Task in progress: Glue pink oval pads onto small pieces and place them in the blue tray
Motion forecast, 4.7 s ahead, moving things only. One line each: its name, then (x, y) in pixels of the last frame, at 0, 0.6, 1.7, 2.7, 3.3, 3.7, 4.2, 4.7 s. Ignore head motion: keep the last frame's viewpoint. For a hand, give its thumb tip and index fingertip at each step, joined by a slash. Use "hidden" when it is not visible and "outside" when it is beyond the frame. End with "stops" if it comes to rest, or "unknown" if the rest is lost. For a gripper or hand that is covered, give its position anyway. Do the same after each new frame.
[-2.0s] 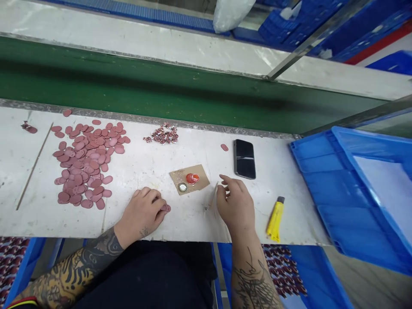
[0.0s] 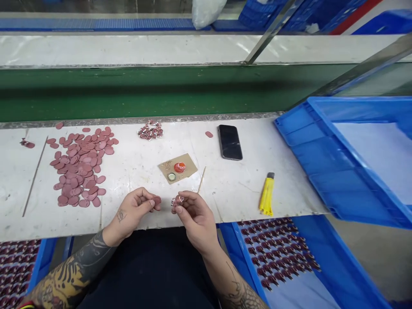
pink oval pad: (157, 203) (162, 210) (159, 210) stops
small dark red figurine: (177, 202) (168, 205) (166, 209) (165, 211) stops
left hand: (156, 199)/(153, 202) (163, 210)/(164, 209) (160, 216)/(159, 204) (161, 220)/(161, 208) stops
right hand: (176, 205)/(178, 195) (168, 210)/(168, 199) (166, 215)/(164, 200) (165, 217)/(163, 203) (161, 218)/(162, 205) stops

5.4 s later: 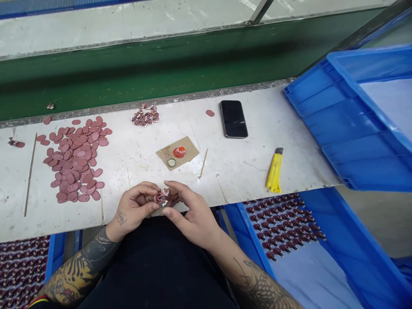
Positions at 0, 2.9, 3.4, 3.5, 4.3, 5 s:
pink oval pad: (158, 198) (276, 262) hidden hidden hidden hidden
small dark red figurine: (163, 197) (284, 264) (279, 263) (279, 263) hidden hidden
small dark red figurine: (51, 106) (51, 106) (51, 106) (51, 106) (51, 106) (122, 103)
right hand: (162, 209)/(163, 185) (273, 262)/(273, 261) (273, 268)/(273, 267) (274, 267)/(274, 267) (208, 164)/(208, 161) unknown

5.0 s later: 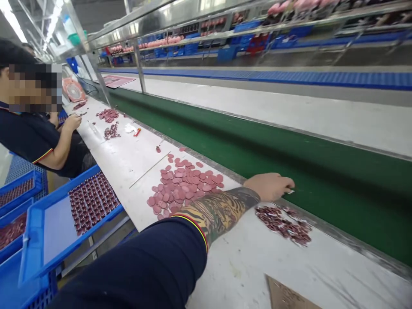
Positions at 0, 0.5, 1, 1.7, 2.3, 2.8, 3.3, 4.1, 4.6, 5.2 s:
small dark red figurine: (290, 191) (282, 199) (273, 209) hidden hidden hidden hidden hidden hidden hidden
pink oval pad: hidden hidden hidden (221, 210) (238, 288) (245, 295) (251, 308) outside outside outside

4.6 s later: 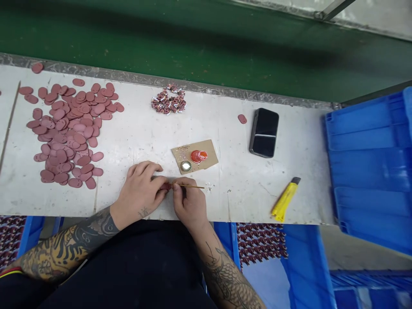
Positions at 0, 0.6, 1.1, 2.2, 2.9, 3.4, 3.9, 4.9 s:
short wooden glue stick: (189, 186) (212, 170) (207, 185) (217, 173) (216, 178) (193, 185) (208, 188) (226, 171)
right hand: (176, 185)/(173, 187) (199, 167)/(197, 167) (189, 183)/(187, 183) (203, 172)/(201, 172) (199, 175)/(197, 175) (179, 185)/(178, 187) (191, 185)/(188, 186) (145, 105)/(153, 101)

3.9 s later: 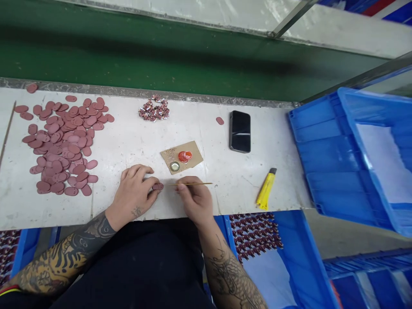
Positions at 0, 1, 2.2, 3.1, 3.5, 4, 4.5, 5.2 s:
short wooden glue stick: (194, 184) (209, 166) stops
pink oval pad: (158, 186) (156, 188) (159, 188) (159, 188) (159, 188) (155, 185) (155, 185) (162, 200)
small dark red figurine: hidden (137, 114) (176, 188) (171, 186) (177, 185) (175, 186) (174, 186) (172, 198)
left hand: (158, 187)/(158, 185) (155, 190)/(157, 188) (160, 192)/(157, 186) (159, 189)/(159, 188) (153, 186)/(162, 186) (157, 186)/(156, 183) (157, 187)/(156, 184) (166, 198)/(171, 200)
right hand: (181, 183)/(179, 185) (134, 115)/(141, 112) (175, 190)/(175, 182) (170, 190)/(170, 182) (174, 188)/(174, 183) (174, 188)/(173, 185) (173, 189)/(174, 185) (170, 201)/(171, 199)

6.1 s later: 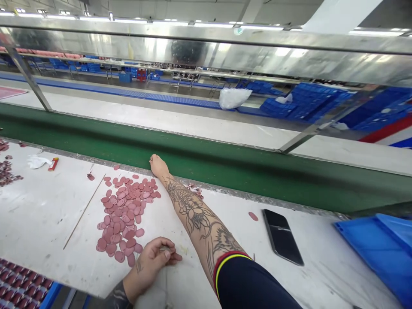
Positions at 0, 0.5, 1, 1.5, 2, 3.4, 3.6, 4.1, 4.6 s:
pink oval pad: (171, 255) (169, 253) (171, 260) (175, 261) (179, 262) outside outside outside outside
small dark red figurine: (193, 210) (225, 247) (265, 294) (271, 296) (278, 297) outside outside outside outside
small dark red figurine: (151, 160) (175, 192) stops
right hand: (149, 163)/(152, 160) (194, 194)/(193, 193) (267, 295)/(266, 290) unknown

